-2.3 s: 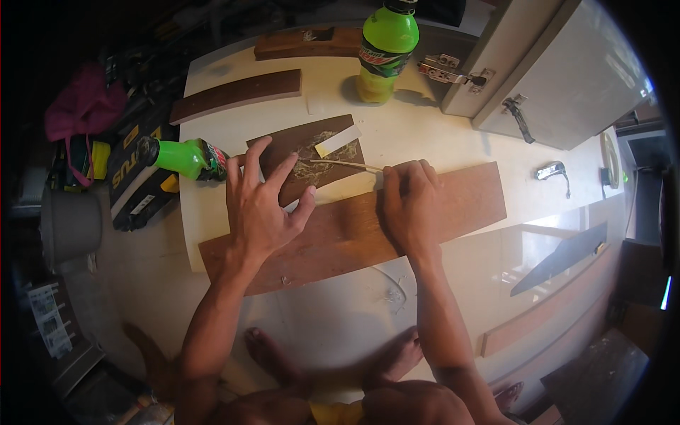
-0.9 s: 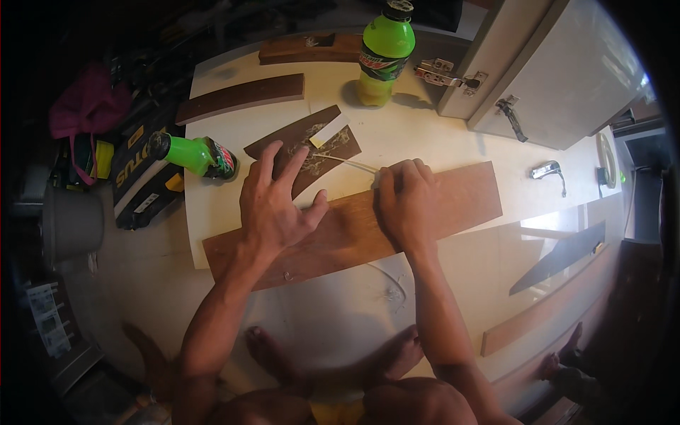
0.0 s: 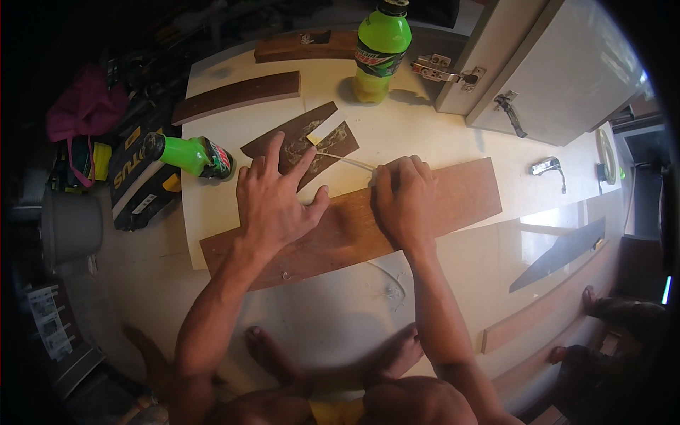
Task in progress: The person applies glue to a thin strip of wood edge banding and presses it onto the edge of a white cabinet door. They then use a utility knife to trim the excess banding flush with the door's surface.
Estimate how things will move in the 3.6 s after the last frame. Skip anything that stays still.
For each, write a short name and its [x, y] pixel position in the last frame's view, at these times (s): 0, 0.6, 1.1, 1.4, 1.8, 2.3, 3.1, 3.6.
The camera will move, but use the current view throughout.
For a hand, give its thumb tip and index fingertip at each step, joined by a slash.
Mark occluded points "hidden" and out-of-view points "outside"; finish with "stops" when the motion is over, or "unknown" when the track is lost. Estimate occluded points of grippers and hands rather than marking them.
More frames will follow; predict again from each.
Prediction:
thin short edge banding strip: [350, 160] [352, 162] [349, 160] [357, 156] [354, 175] hidden hidden hidden
left hand: [314, 188]/[302, 150] [336, 191]/[330, 156] [298, 180]/[285, 151] [289, 176]/[277, 139] [276, 181]/[283, 159] unknown
right hand: [383, 170]/[388, 177] [382, 170]/[388, 177] [385, 170]/[387, 176] [399, 165]/[398, 171] [412, 172]/[409, 185] unknown

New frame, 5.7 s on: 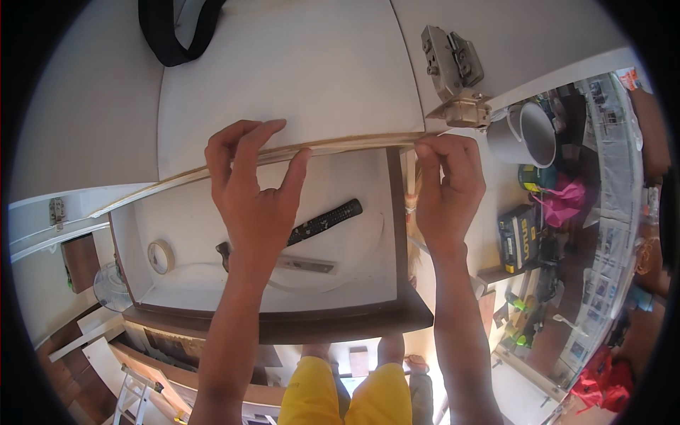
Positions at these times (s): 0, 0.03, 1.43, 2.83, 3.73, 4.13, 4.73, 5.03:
thin short edge banding strip: [345, 143] [346, 142] [348, 141] [335, 143] [330, 140] [336, 140] [349, 132] [363, 131]
left hand: [304, 153]/[280, 124] [305, 153]/[280, 123] [303, 150]/[276, 120] [298, 149]/[275, 116] [293, 164]/[275, 129] [319, 155]/[310, 125] [344, 133]/[341, 89] [345, 137]/[335, 95]
right hand: [420, 145]/[421, 141] [420, 144]/[421, 141] [409, 142]/[419, 140] [387, 161]/[385, 139] [380, 180]/[388, 145] [386, 179]/[389, 144] [394, 181]/[399, 148] [418, 145]/[441, 134]

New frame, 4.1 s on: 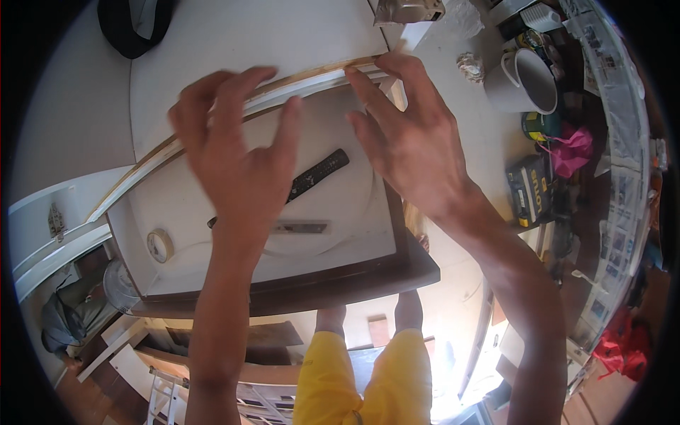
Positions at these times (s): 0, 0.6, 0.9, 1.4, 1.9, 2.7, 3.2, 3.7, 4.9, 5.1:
thin short edge banding strip: [301, 84] [317, 75] [331, 71] [317, 78] [310, 81] [288, 88] [289, 91] [269, 99] stops
left hand: [281, 99]/[261, 67] [308, 75]/[291, 28] [309, 78]/[286, 36] [315, 89]/[296, 40] [308, 171]/[326, 140] [239, 277]/[231, 258] [225, 279]/[217, 261] [291, 184]/[302, 158] [194, 327]/[220, 309] [194, 377]/[221, 346]
right hand: [362, 116]/[357, 76] [374, 119]/[369, 79] [393, 75]/[416, 59] [384, 67]/[440, 48] [380, 72]/[427, 57] [347, 114]/[382, 68] [369, 113]/[398, 78] [355, 112]/[384, 67] [280, 382]/[245, 351] outside/[250, 416]

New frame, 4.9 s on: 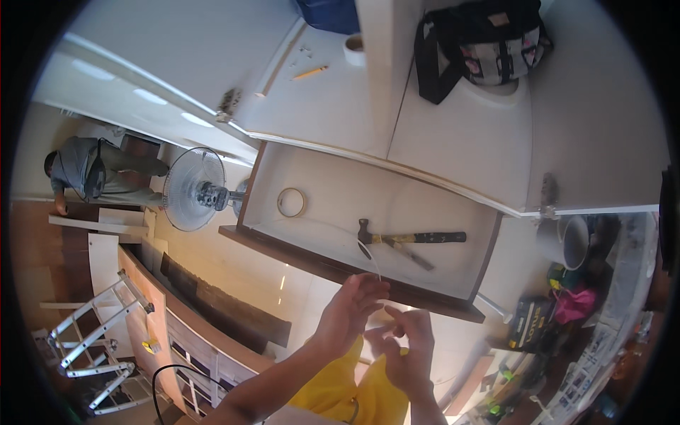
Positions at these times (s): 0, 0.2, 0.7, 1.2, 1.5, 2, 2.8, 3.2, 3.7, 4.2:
long wide white edge banding strip: [363, 245] [363, 245] [363, 245] [363, 245] [363, 245] [363, 245] [406, 324] [437, 370] [413, 382] [410, 396]
left hand: [352, 278]/[376, 277] [353, 309]/[377, 298] outside/[451, 412] [337, 352]/[331, 331] [322, 271]/[328, 256] [375, 235]/[392, 237] [350, 315]/[389, 293] [384, 377]/[401, 349] [353, 375]/[362, 351] [378, 398]/[385, 380]
right hand: [389, 340]/[387, 309] [353, 397]/[366, 355] outside outside [439, 395]/[441, 406] [397, 409]/[391, 413] [492, 350]/[488, 331] [470, 420]/[468, 405] outside outside

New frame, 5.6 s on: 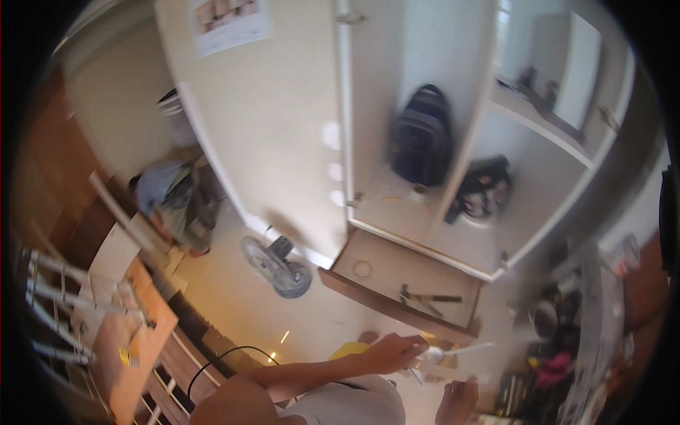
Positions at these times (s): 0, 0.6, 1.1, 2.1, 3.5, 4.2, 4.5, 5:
long wide white edge banding strip: [425, 374] [423, 322] [348, 284] [367, 307] [408, 289] [415, 290] [404, 288] [405, 268]
left hand: [423, 347]/[425, 347] [375, 308]/[377, 304] [306, 287]/[307, 279] [341, 307]/[342, 304] [406, 236]/[406, 247] [414, 252]/[407, 248] [385, 242]/[374, 240] [368, 238]/[360, 236]
right hand: [456, 384]/[460, 377] [405, 336]/[409, 331] [350, 328]/[348, 326] [392, 335]/[387, 332] [418, 280]/[417, 272] [424, 274]/[421, 278] [421, 281]/[420, 282] [402, 266]/[405, 270]

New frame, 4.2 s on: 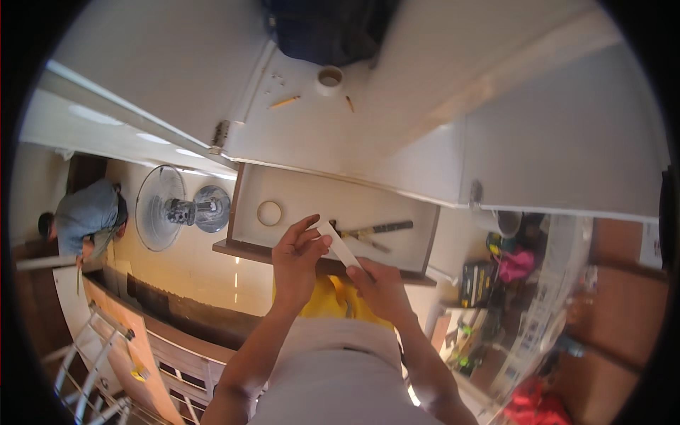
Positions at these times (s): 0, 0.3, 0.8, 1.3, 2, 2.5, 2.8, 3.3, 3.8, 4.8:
long wide white edge banding strip: [343, 252] [321, 239] [298, 206] [297, 189] [299, 187] [305, 191] [304, 193] [301, 193] [302, 201] [300, 190]
left hand: [326, 237]/[314, 217] [278, 209]/[264, 197] [256, 189]/[246, 183] [254, 165]/[246, 170] [250, 157]/[244, 165] [250, 154]/[244, 162] [252, 156]/[242, 167] [250, 154]/[241, 164] [250, 153]/[243, 159] [238, 153]/[232, 163]
right hand: [350, 269]/[346, 264] [348, 264]/[348, 256] [319, 217]/[324, 220] [310, 182]/[318, 190] [311, 171]/[320, 178] [314, 166]/[322, 172] [313, 168]/[321, 175] [308, 169]/[317, 176] [304, 172]/[312, 178] [313, 175]/[314, 169]

